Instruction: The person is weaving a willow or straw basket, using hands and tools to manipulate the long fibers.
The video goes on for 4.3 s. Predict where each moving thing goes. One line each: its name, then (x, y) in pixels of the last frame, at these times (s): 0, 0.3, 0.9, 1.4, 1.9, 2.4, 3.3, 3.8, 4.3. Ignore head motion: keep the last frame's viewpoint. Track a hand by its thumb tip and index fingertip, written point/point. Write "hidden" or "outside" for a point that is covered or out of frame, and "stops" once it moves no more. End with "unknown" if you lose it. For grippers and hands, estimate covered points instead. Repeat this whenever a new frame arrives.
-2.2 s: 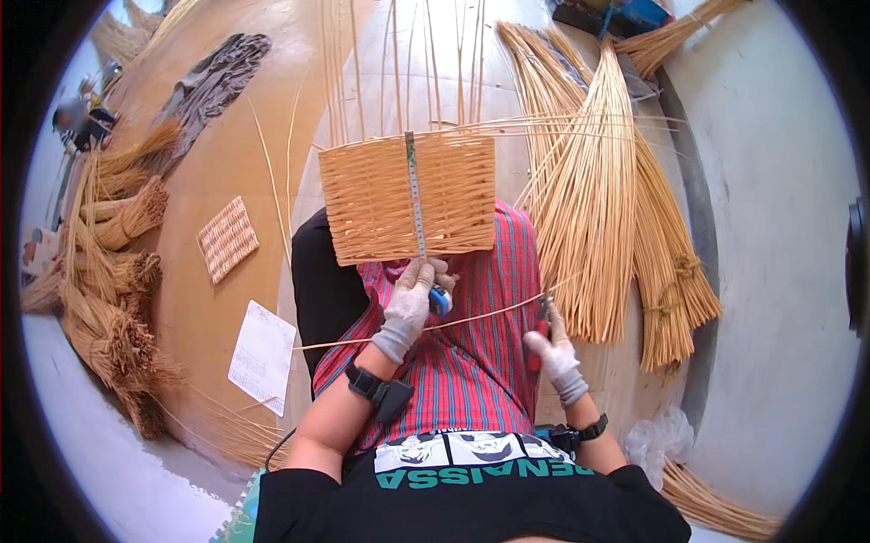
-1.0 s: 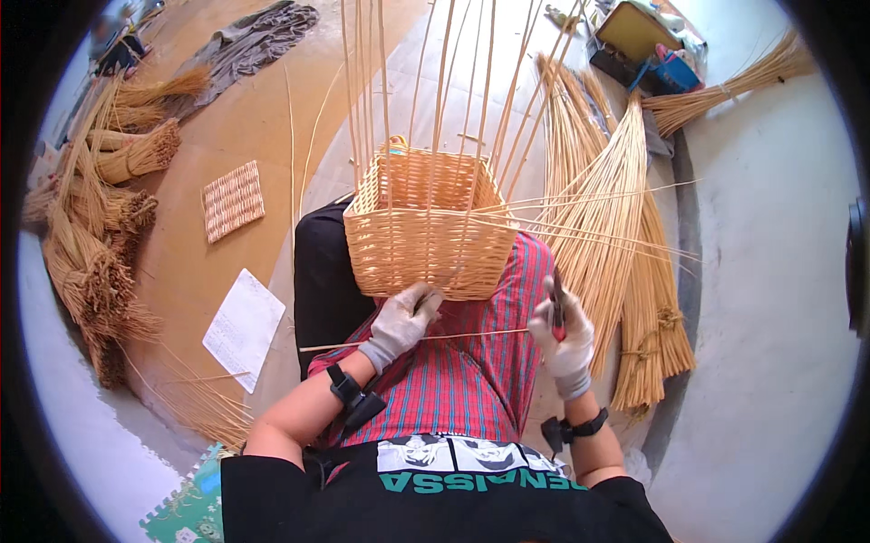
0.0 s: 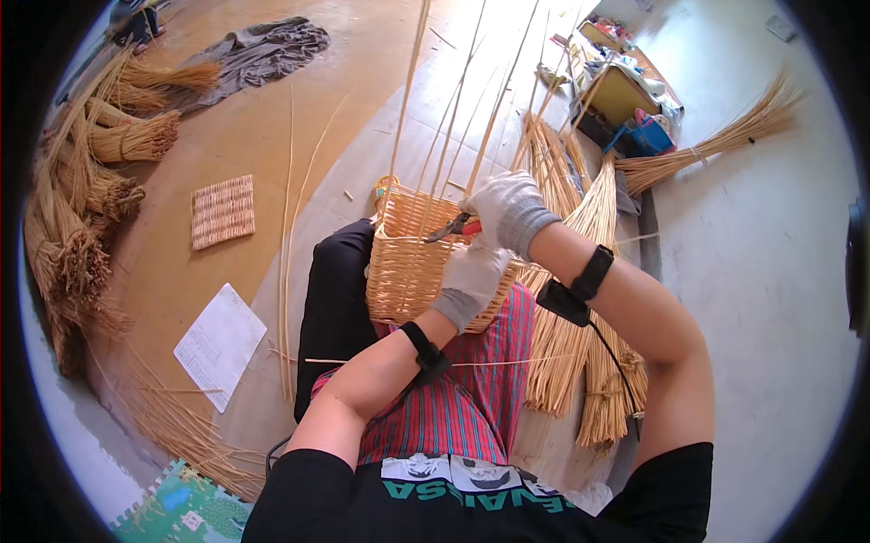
blue tape measure: hidden hidden hidden hidden hidden (366, 298) (377, 301) (383, 249) (360, 399)
red-handled pruning shears: (455, 228) (459, 218) (423, 225) (427, 246) (523, 344) (385, 231) (383, 254) (448, 198) (457, 356)
single loose willow strand: (459, 364) (459, 364) (459, 364) (459, 364) (459, 364) (459, 364) (459, 364) (459, 364) (437, 374)
bunch of willow stake offcuts: hidden hidden hidden hidden hidden (356, 141) (340, 168) (350, 117) (438, 313)
left hand: (495, 262)/(494, 261) (490, 263)/(488, 264) (492, 267)/(492, 266) (514, 260)/(509, 250) (414, 224)/(408, 225) (387, 258)/(380, 239) (390, 261)/(385, 240) (395, 208)/(389, 193) (400, 378)/(399, 374)
right hand: (475, 227)/(485, 213) (487, 217)/(486, 200) (443, 244)/(456, 214) (457, 251)/(461, 228) (488, 350)/(484, 328) (414, 236)/(409, 221) (389, 260)/(387, 244) (424, 217)/(428, 213) (457, 372)/(461, 367)

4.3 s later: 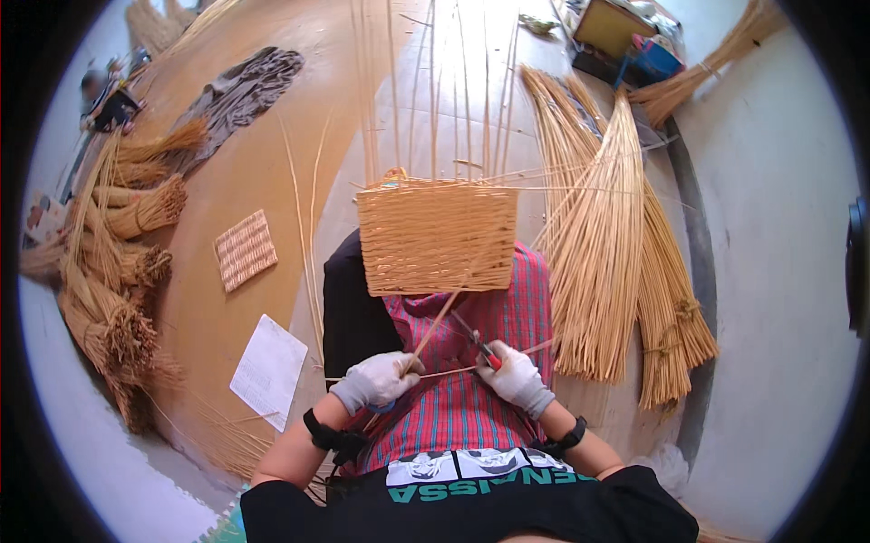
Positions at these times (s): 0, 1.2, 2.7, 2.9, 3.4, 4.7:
blue tape measure: (383, 405) (443, 383) (450, 329) (471, 333) (466, 336) hidden
red-handled pruning shears: (478, 345) (475, 327) (583, 298) (583, 297) (582, 299) (536, 339)
white marker pen: hidden (482, 387) (548, 313) (547, 313) (552, 314) hidden
bunch of thin willow weaver ends: (578, 179) (578, 179) (578, 179) (578, 179) (578, 179) (555, 215)
left hand: (419, 379)/(420, 373) (485, 351)/(478, 291) (441, 291)/(452, 294) (467, 295)/(479, 301) (465, 298)/(471, 298) (489, 231)/(488, 225)
right hand: (481, 362)/(485, 355) (448, 369)/(454, 371) (553, 302)/(549, 299) (553, 302)/(549, 299) (553, 302)/(549, 298) (512, 340)/(528, 314)

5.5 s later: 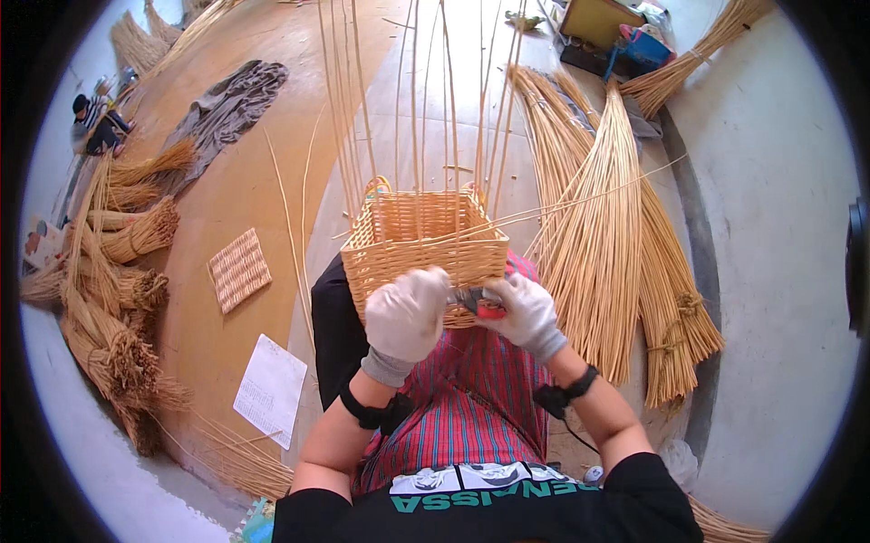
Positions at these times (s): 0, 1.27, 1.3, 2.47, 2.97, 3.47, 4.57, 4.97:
blue tape measure: hidden hidden hidden (544, 304) (578, 283) (562, 298) (555, 299) (567, 297)
red-handled pruning shears: (476, 303) (614, 297) (614, 302) (612, 343) stops
bunch of thin willow weaver ends: (544, 212) (189, 335) (185, 337) hidden hidden hidden hidden hidden
left hand: (425, 291)/(434, 282) (231, 360)/(227, 360) (220, 373)/(215, 378) (459, 339)/(458, 331) (487, 336)/(485, 331) (452, 325)/(457, 312) (482, 268)/(494, 245) (486, 287)/(501, 265)
right hand: (480, 316)/(488, 284) (605, 306)/(621, 299) (606, 314)/(623, 306) (514, 312)/(511, 297) (555, 281)/(549, 271) (537, 298)/(534, 286) (536, 294)/(536, 284) (554, 295)/(554, 281)

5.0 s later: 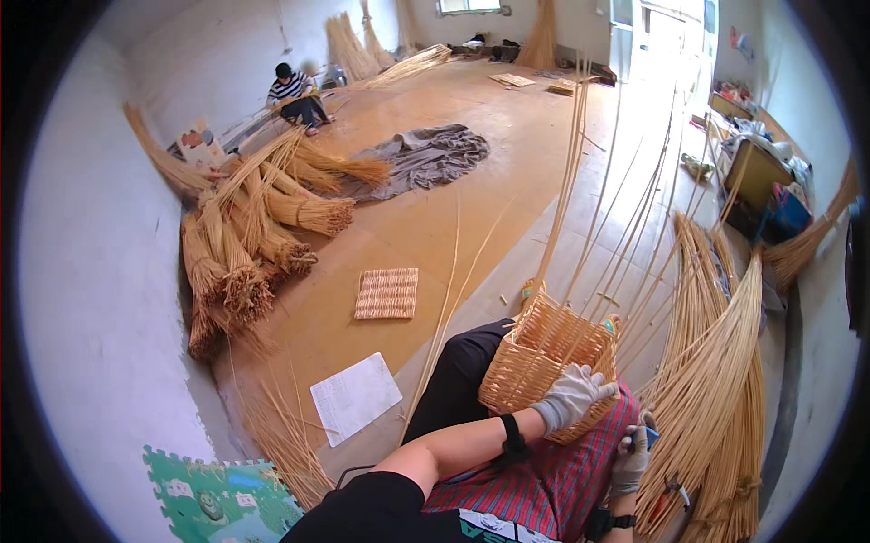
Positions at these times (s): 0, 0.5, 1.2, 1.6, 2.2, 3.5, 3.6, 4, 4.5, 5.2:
woven wicker basket: (548, 364) (553, 373) (560, 426) (548, 416) (506, 387) (570, 324) (568, 325) (573, 330) (577, 320) (562, 328)
blue tape measure: (650, 436) (648, 453) (643, 463) (632, 480) (657, 469) hidden hidden hidden hidden hidden
cordless drill: hidden hidden hidden hidden hidden outside outside (673, 516) (650, 480) (624, 419)
left hand: (594, 397)/(612, 383) (571, 367)/(563, 364) (504, 352)/(512, 395) (498, 337)/(505, 384) (447, 411)/(476, 366) (555, 367)/(558, 348) (557, 377)/(559, 360) (564, 411)/(573, 383) (641, 464)/(665, 449) (551, 382)/(554, 366)
right hand: (641, 426)/(646, 416) (648, 442)/(654, 436) (644, 452)/(644, 447) (635, 470)/(635, 467) (614, 518)/(614, 517) outside outside (658, 535)/(720, 510) (659, 489)/(696, 452) (603, 438)/(610, 431)

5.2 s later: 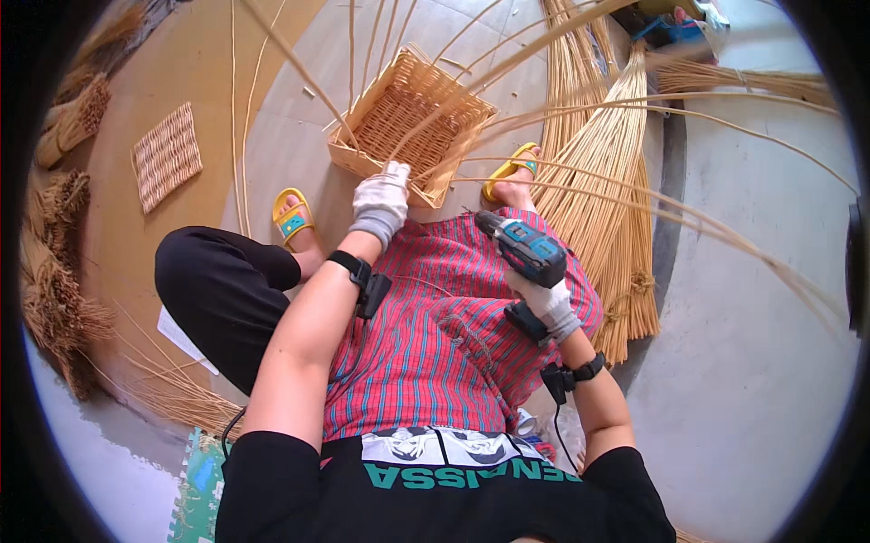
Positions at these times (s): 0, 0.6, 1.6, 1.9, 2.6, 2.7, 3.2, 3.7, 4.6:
woven wicker basket: (412, 129) (413, 126) (413, 130) (413, 131) (412, 132) (413, 133) (413, 129) (412, 131) (439, 119)
cordless drill: (525, 250) (509, 232) (510, 233) (510, 232) (509, 231) (508, 231) (504, 231) (499, 227) (581, 287)
left hand: (411, 203)/(408, 177) (429, 198)/(418, 185) (431, 200)/(419, 185) (432, 201)/(421, 186) (434, 201)/(422, 185) (434, 202)/(422, 186) (432, 203)/(422, 188) (432, 202)/(422, 189) (471, 198)/(474, 172)
right hand: (505, 278)/(508, 263) (498, 262)/(499, 237) (500, 260)/(498, 231) (501, 260)/(498, 232) (503, 259)/(498, 231) (503, 258)/(496, 231) (503, 254)/(494, 230) (497, 252)/(493, 233) (555, 321)/(556, 305)

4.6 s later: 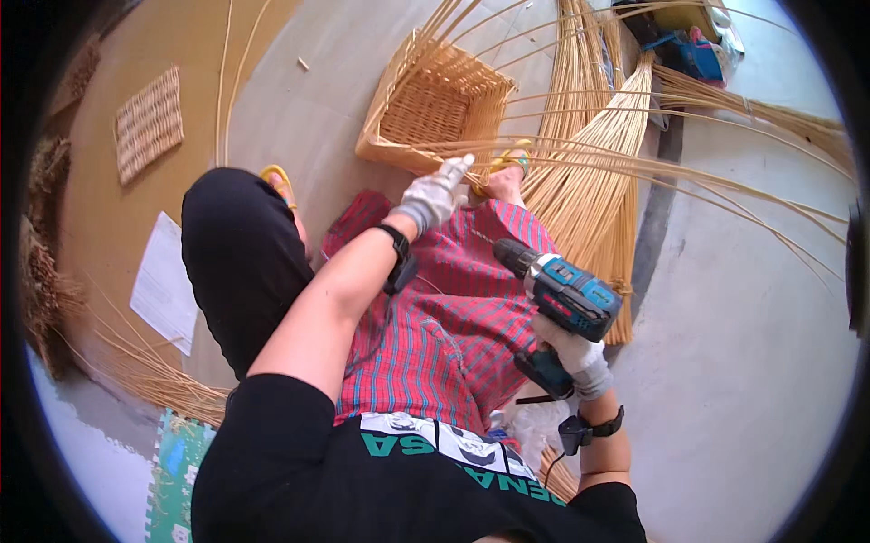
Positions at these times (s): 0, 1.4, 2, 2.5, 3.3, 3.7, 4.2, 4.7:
woven wicker basket: (435, 106) (445, 144) (446, 145) (446, 147) (446, 146) (444, 149) (425, 126) (436, 90)
cordless drill: (564, 292) (474, 248) (475, 249) (474, 249) (469, 242) (502, 254) (505, 279) (524, 265)
left hand: (457, 190)/(464, 164) (424, 203)/(402, 182) (425, 203)/(406, 186) (422, 203)/(403, 187) (425, 204)/(408, 186) (418, 201)/(400, 189) (411, 183)/(404, 186) (345, 114)/(348, 125)
right hand: (535, 323)/(537, 307) (461, 279)/(465, 254) (462, 280)/(467, 255) (462, 276)/(462, 251) (458, 268)/(458, 242) (486, 285)/(487, 260) (486, 309)/(488, 282) (499, 301)/(503, 277)

